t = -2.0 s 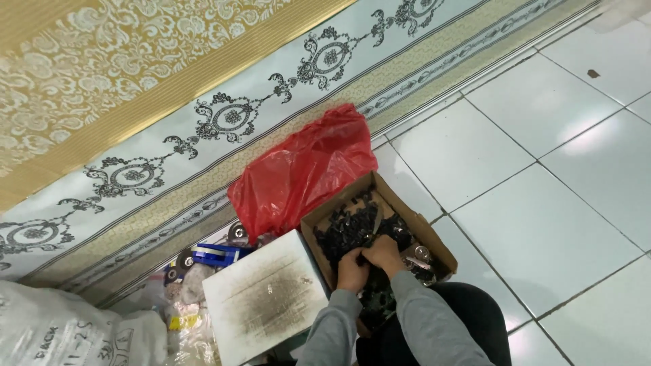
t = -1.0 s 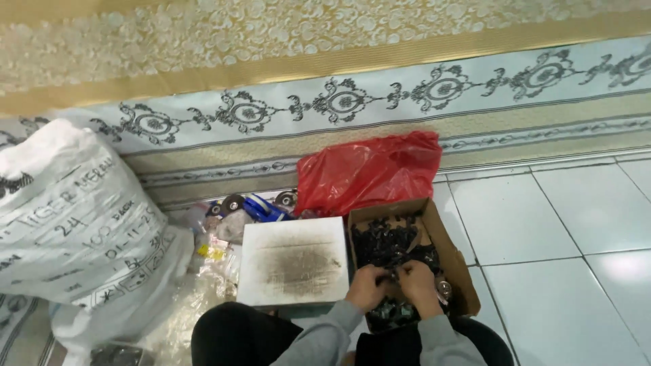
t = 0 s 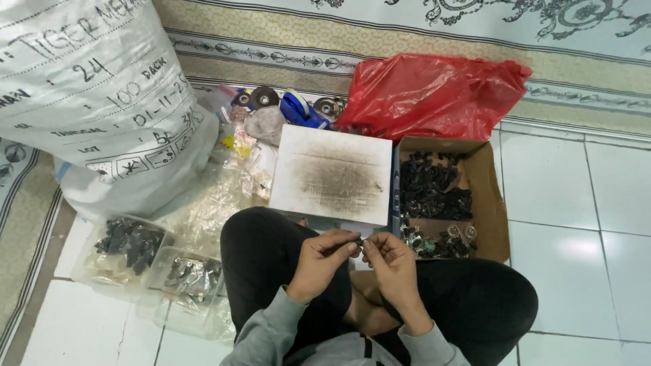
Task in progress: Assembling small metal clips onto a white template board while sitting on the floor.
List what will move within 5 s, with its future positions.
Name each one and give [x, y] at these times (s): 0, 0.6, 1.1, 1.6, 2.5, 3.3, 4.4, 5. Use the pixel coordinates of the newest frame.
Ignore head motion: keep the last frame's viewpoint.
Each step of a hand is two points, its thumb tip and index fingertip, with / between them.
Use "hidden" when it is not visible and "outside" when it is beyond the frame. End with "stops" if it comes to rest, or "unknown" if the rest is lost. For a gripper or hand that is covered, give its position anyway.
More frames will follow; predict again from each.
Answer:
small black metal clip: [360, 242] [374, 242] [368, 210] [374, 160] [382, 165] stops
small dark metal tool: [352, 245] [369, 247] [358, 217] [352, 221] hidden hidden hidden [389, 232]
left hand: [356, 247]/[361, 234] [371, 248]/[376, 237] [364, 221]/[365, 201] [360, 218]/[363, 214] [390, 231]/[395, 223] [404, 246]/[402, 247] [432, 237]/[429, 233] [385, 234]/[390, 224]
right hand: [366, 243]/[363, 245] [376, 244]/[374, 248] [373, 212]/[373, 208] [374, 162]/[375, 160] [446, 215]/[448, 212] [437, 231]/[435, 242] [446, 234]/[444, 241] [418, 244]/[412, 243]

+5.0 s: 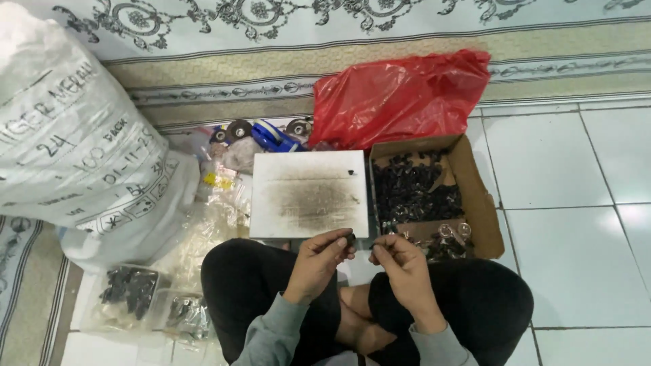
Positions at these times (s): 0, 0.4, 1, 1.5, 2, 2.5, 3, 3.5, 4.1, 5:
small black metal clip: [372, 246] [348, 245] [345, 254] [341, 202] [346, 172] stops
small dark metal tool: [350, 239] [338, 249] [338, 258] [324, 234] [331, 241] [331, 240] [362, 254] hidden hidden hidden
left hand: [345, 241]/[351, 230] [338, 255]/[342, 243] [340, 258]/[344, 250] [332, 237]/[327, 219] [337, 238]/[340, 231] [336, 239]/[338, 232] [366, 253]/[370, 241] [415, 239]/[415, 247] [432, 232]/[431, 233] [414, 242]/[418, 237]
right hand: [377, 247]/[373, 247] [353, 250]/[350, 250] [349, 254]/[348, 260] [343, 202]/[344, 198] [337, 175]/[340, 172] [340, 178]/[340, 170] [421, 231]/[428, 220] [434, 233]/[434, 235] [435, 234]/[434, 234] [442, 235]/[444, 237]

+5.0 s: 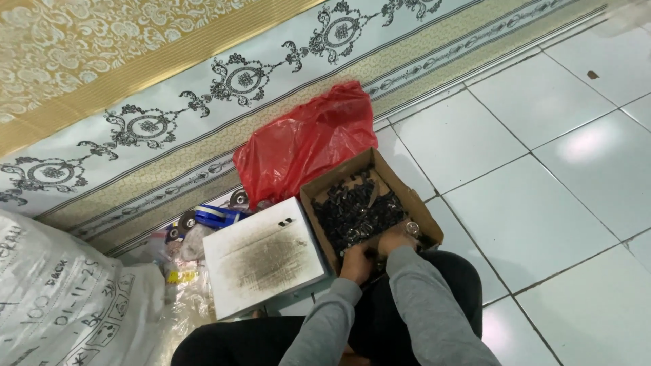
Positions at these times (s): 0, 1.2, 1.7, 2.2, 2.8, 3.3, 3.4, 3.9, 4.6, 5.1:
small black metal clip: hidden hidden hidden hidden hidden hidden hidden hidden [344, 253] [305, 283]
small dark metal tool: hidden hidden hidden hidden hidden hidden hidden hidden [313, 268] [297, 289]
left hand: [372, 257]/[375, 251] [365, 261]/[362, 253] [383, 246]/[387, 249] [378, 247]/[378, 241] [409, 247]/[411, 247] [394, 244]/[396, 236] [388, 247]/[390, 238] [382, 251]/[383, 245] [313, 270]/[315, 264] [297, 287]/[298, 281]
right hand: [391, 240]/[397, 241] [380, 232]/[379, 228] [403, 237]/[404, 241] [410, 227]/[414, 229] [424, 246]/[428, 253] [404, 248]/[408, 253] [397, 251]/[400, 255] [388, 251]/[395, 256] [344, 254]/[343, 254] [308, 283]/[307, 283]

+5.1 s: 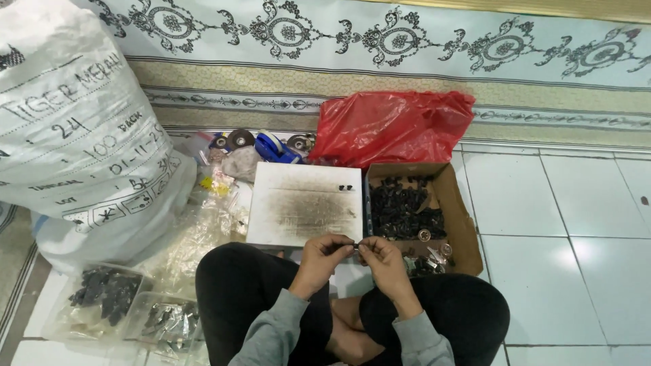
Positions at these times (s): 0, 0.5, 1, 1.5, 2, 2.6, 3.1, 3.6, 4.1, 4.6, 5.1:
small black metal clip: [356, 245] [352, 230] [342, 184] [336, 186] stops
small dark metal tool: [350, 247] [345, 233] [322, 217] [323, 215] [322, 217] hidden hidden hidden hidden hidden [377, 244]
left hand: [352, 245]/[353, 240] [348, 233]/[349, 228] [328, 217]/[320, 196] [330, 215]/[325, 200] [330, 217]/[328, 206] [394, 221]/[394, 217] [392, 204]/[393, 204] [407, 216]/[411, 216] [409, 225]/[414, 226] [417, 230]/[416, 227] [376, 243]/[381, 239]
right hand: [360, 246]/[356, 246] [351, 233]/[351, 230] [339, 188]/[340, 184] [336, 189]/[337, 186] [354, 186]/[353, 178] [415, 232]/[416, 228] [412, 217]/[412, 213] [416, 217]/[412, 214] [421, 228]/[417, 230] [425, 225]/[424, 230] [401, 245]/[396, 249]

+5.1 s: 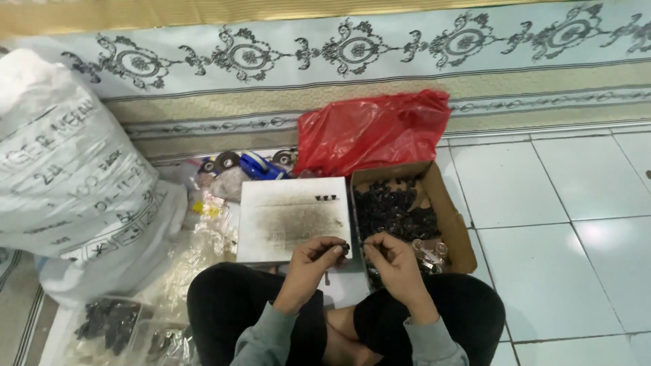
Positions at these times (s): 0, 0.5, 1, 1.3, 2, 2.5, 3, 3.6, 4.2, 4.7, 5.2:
small black metal clip: [363, 245] [321, 272] [313, 271] [310, 225] [315, 209] [318, 200] stops
small dark metal tool: [344, 248] [315, 275] [307, 275] [287, 257] [298, 256] [297, 257] hidden hidden hidden hidden [351, 237]
left hand: [341, 247]/[348, 243] [312, 276]/[317, 268] [307, 276]/[313, 269] [298, 255]/[294, 241] [305, 254]/[307, 248] [306, 255]/[306, 246] [385, 226]/[386, 222] [396, 199]/[399, 198] [399, 231]/[405, 234] [412, 228]/[416, 231] [357, 240]/[356, 235]
right hand: [366, 246]/[363, 251] [324, 278]/[325, 283] [311, 277]/[311, 275] [312, 226]/[311, 222] [307, 201]/[308, 197] [333, 197]/[334, 190] [413, 227]/[415, 222] [408, 220]/[412, 215] [419, 233]/[422, 234] [419, 225]/[423, 228] [387, 237]/[386, 230]

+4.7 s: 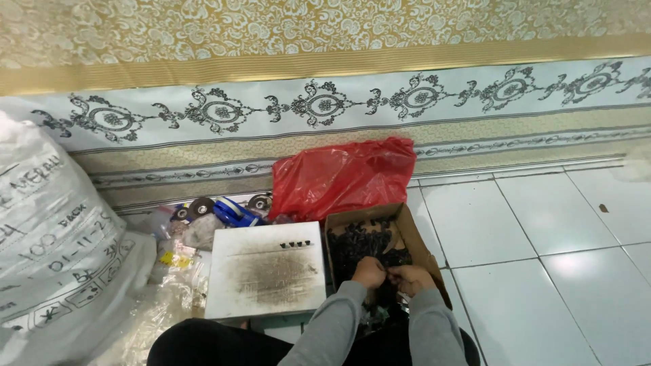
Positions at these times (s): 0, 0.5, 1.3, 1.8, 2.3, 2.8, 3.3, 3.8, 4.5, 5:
small black metal clip: hidden [348, 283] [277, 313] [286, 310] [285, 307] [274, 270] [284, 244] [286, 247] stops
small dark metal tool: hidden [312, 290] [261, 326] [272, 321] [270, 316] [260, 306] [273, 311] [273, 312] [309, 309] hidden
left hand: [380, 273]/[384, 275] [318, 293]/[317, 287] [263, 325]/[263, 312] [274, 322]/[274, 309] [272, 315]/[275, 305] [269, 305]/[265, 289] [281, 308]/[283, 300] [282, 307]/[285, 300] [317, 309]/[319, 299] [366, 263]/[366, 263]
right hand: [388, 269]/[392, 272] [350, 287]/[349, 279] [275, 321]/[275, 312] [281, 320]/[283, 309] [279, 314]/[280, 310] [267, 274]/[266, 270] [276, 252]/[277, 249] [280, 255]/[279, 249] [370, 272]/[374, 266] [384, 283]/[386, 273]

